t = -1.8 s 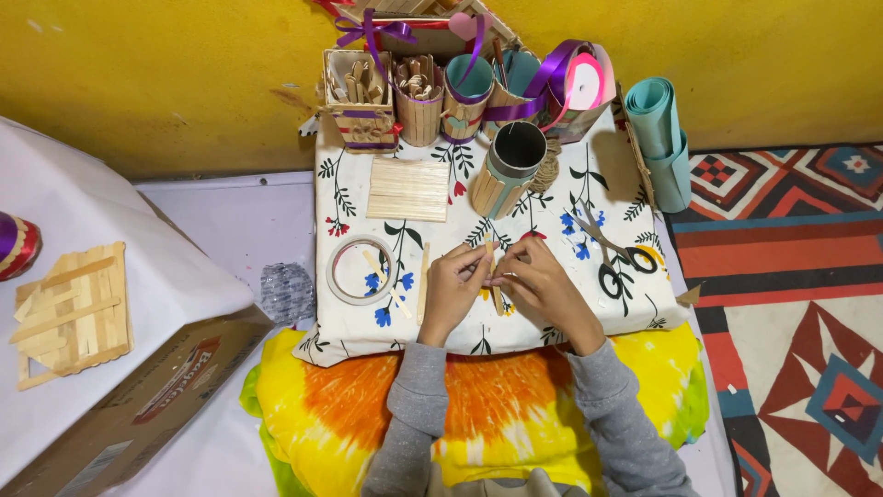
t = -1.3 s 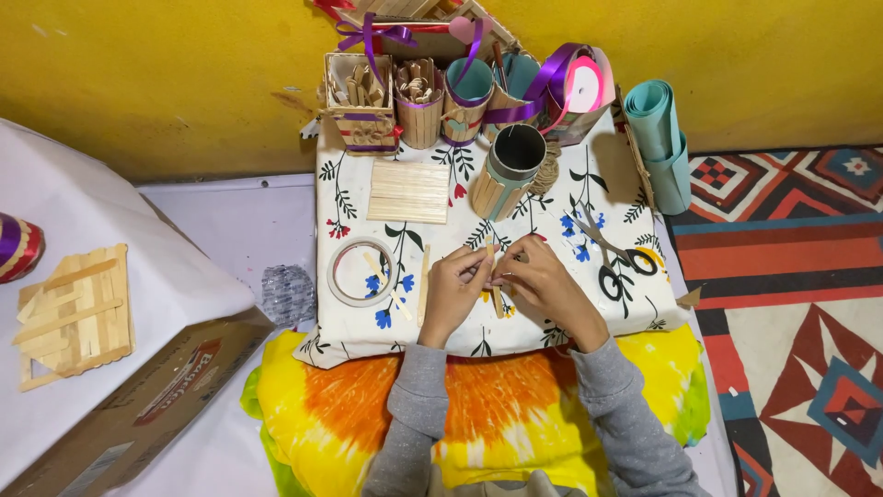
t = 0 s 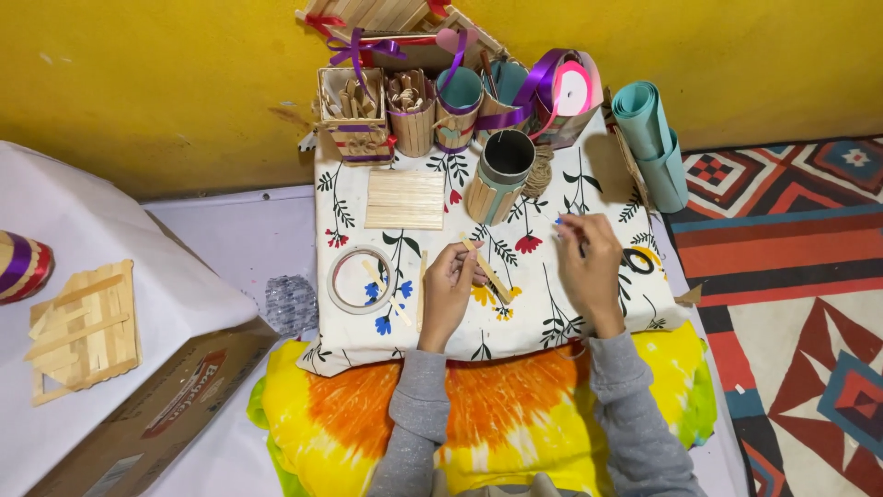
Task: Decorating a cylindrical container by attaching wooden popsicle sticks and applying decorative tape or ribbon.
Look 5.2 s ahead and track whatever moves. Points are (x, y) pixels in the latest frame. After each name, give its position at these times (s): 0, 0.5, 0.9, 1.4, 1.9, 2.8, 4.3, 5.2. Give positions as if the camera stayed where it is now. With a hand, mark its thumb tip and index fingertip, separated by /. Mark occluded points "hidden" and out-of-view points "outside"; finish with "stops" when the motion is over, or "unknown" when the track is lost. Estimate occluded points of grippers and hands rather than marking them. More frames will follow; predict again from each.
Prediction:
wooden popsicle stick: (486, 269) (485, 266) (485, 272) (521, 265) (512, 259) (527, 269) (506, 278) (507, 278)
stick-covered cylindrical container: (498, 178) (498, 178) (498, 178) (498, 178) (498, 180) (495, 268) stops
left hand: (474, 253)/(481, 243) (474, 252)/(481, 243) (467, 252)/(476, 241) (467, 236)/(462, 215) (504, 212)/(466, 171) (509, 291)/(503, 264) (522, 325)/(503, 261) (525, 324)/(503, 261)
right hand: (559, 227)/(558, 221) (488, 288)/(489, 263) (488, 301)/(487, 283) (555, 232)/(539, 242) (544, 220)/(528, 232) (547, 224)/(533, 220) (501, 246)/(502, 231) (503, 245)/(504, 229)

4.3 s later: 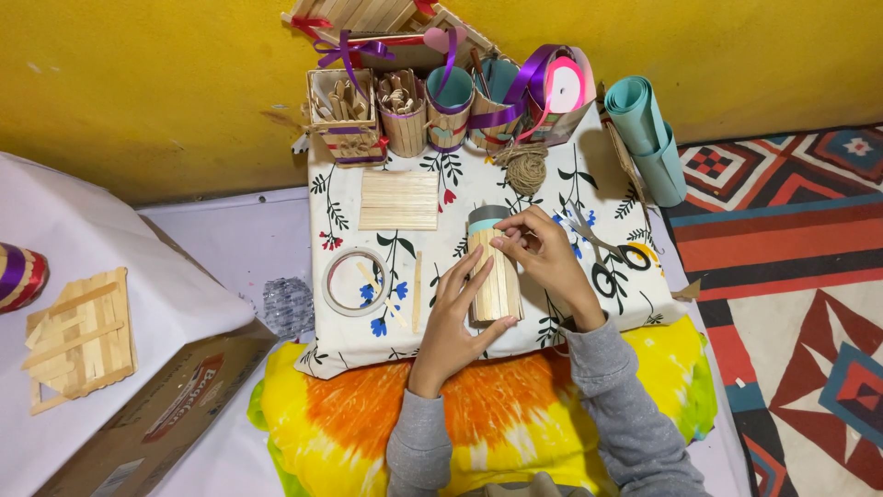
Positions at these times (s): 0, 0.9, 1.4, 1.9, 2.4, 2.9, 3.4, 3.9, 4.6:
stick-covered cylindrical container: (493, 264) (494, 264) (492, 263) (493, 265) (493, 264) (492, 264) (492, 265) (492, 265) (468, 288)
left hand: (516, 321)/(495, 257) (518, 320)/(495, 257) (516, 321)/(494, 257) (516, 321)/(494, 257) (517, 325)/(492, 260) (517, 323)/(491, 261) (515, 319)/(492, 263) (511, 318)/(471, 259) (497, 284)/(471, 254)
right hand: (494, 242)/(495, 226) (497, 241)/(497, 225) (495, 241)/(497, 225) (494, 240)/(497, 225) (495, 241)/(495, 225) (493, 241)/(495, 226) (493, 242)/(495, 225) (491, 274)/(518, 256) (465, 345)/(483, 288)

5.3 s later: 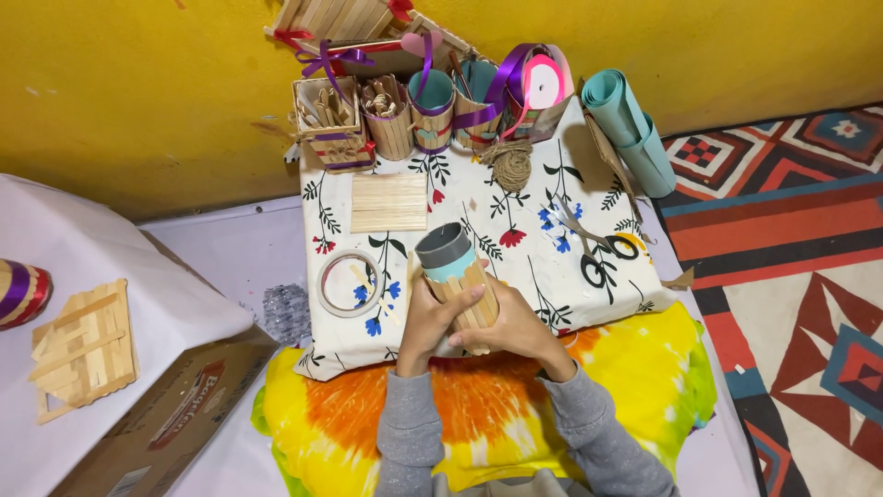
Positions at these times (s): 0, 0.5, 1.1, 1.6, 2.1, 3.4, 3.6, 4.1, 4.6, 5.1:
stick-covered cylindrical container: (458, 283) (456, 287) (474, 271) (463, 286) (460, 289) (505, 197) (487, 182) (469, 192) stops
left hand: (492, 288)/(471, 254) (488, 273)/(460, 250) (438, 268)/(456, 258) (489, 279)/(479, 269) (493, 279)/(474, 266) (452, 258)/(443, 231) (470, 262)/(437, 230) (472, 262)/(442, 234) stops
right hand: (444, 343)/(452, 287) (453, 336)/(451, 288) (495, 264)/(460, 283) (463, 324)/(453, 279) (456, 337)/(459, 280) (469, 239)/(506, 183) (458, 219)/(494, 150) (446, 230)/(473, 174) (449, 240)/(471, 181) (453, 237)/(473, 177)

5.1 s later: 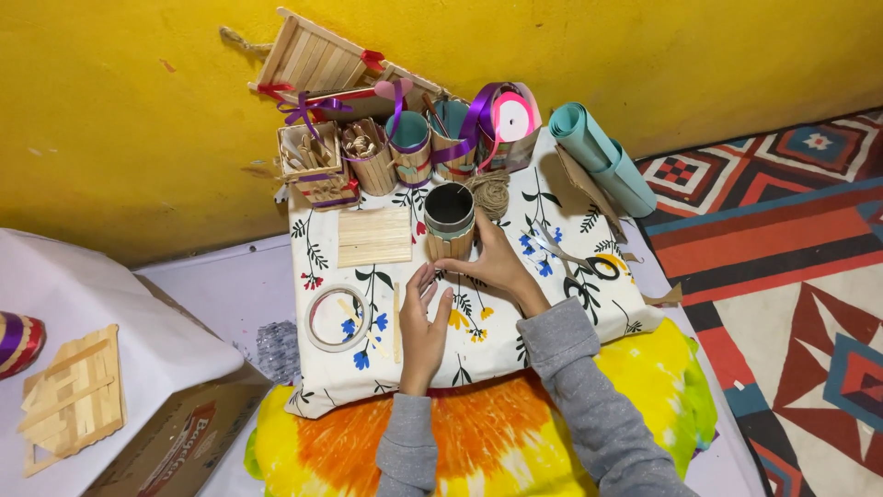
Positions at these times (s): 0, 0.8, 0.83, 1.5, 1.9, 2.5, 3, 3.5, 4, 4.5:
ball of jute twine: (491, 200) (491, 200) (491, 200) (491, 200) (488, 199) (488, 197) (496, 225) (496, 225) (496, 225) (502, 233)
left hand: (450, 289)/(424, 266) (446, 290)/(423, 266) (446, 290)/(423, 266) (448, 295)/(453, 293) (451, 293)/(456, 300) (449, 293)/(455, 300) (482, 307)/(484, 309) (503, 270)/(519, 273) (486, 292)/(493, 285) (457, 296)/(471, 290)
right hand: (435, 266)/(451, 208) (435, 264)/(451, 201) (435, 265)/(451, 201) (519, 187)/(535, 169) (477, 217)/(474, 202) (495, 193)/(495, 188) (549, 175)/(547, 158) (527, 287)/(521, 268) (519, 273)/(517, 256) (496, 253)/(499, 214)

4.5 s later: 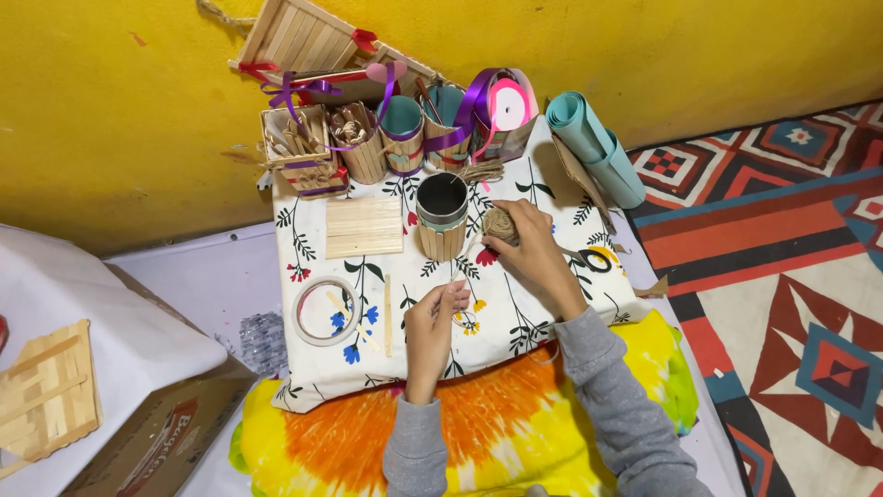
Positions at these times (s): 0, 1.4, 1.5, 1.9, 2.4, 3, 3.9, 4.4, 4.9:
ball of jute twine: (499, 225) (527, 198) (524, 186) stops
loose coil of jute twine: (481, 171) (481, 171) (481, 171) (481, 171) (478, 171) (498, 274) (446, 327) (445, 356) (415, 354)
left hand: (450, 288)/(463, 282) (454, 287)/(453, 278) (452, 285)/(451, 276) (446, 286)/(448, 278) (449, 290)/(452, 283) (476, 301)/(476, 289) (423, 314)/(440, 321) (433, 323)/(443, 339) (407, 321)/(415, 316)
right hand: (487, 244)/(491, 204) (513, 199)/(515, 194) (514, 184)/(521, 181) (496, 183)/(496, 174) (474, 190)/(471, 178) (516, 260)/(510, 255) (479, 291)/(469, 298) (497, 284)/(489, 292) (535, 267)/(524, 269)

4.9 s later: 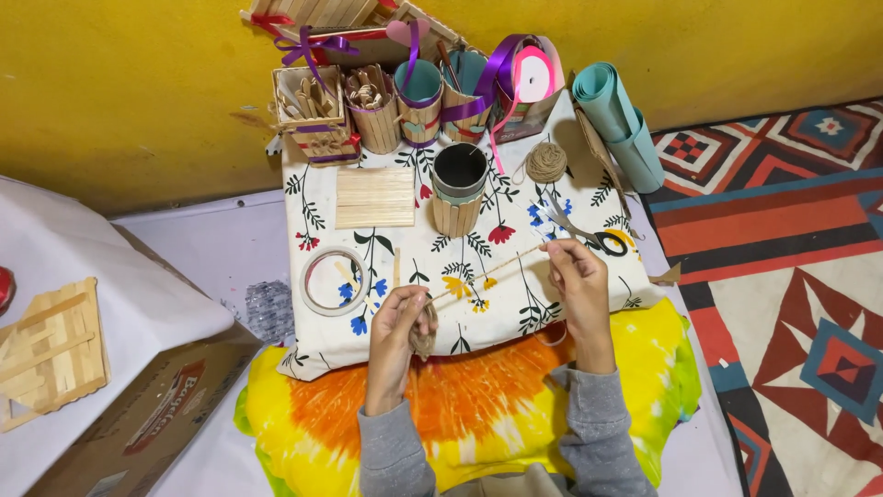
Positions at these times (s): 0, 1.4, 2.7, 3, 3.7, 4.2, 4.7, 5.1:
loose coil of jute twine: (425, 329) (374, 272) (350, 248) (346, 246) (366, 272) (369, 275) stops
left hand: (420, 295)/(428, 290) (497, 294)/(479, 263) (403, 185)/(413, 178) (406, 206)/(414, 193) (451, 230)/(440, 216) (460, 228)/(453, 218) (461, 238)/(450, 225) (464, 253)/(456, 240)
right hand: (553, 247)/(542, 248) (566, 263)/(557, 254) (501, 163)/(486, 157) (503, 184)/(493, 172) (473, 215)/(486, 206) (466, 216)/(479, 210) (459, 219)/(473, 211) (453, 222)/(474, 215)

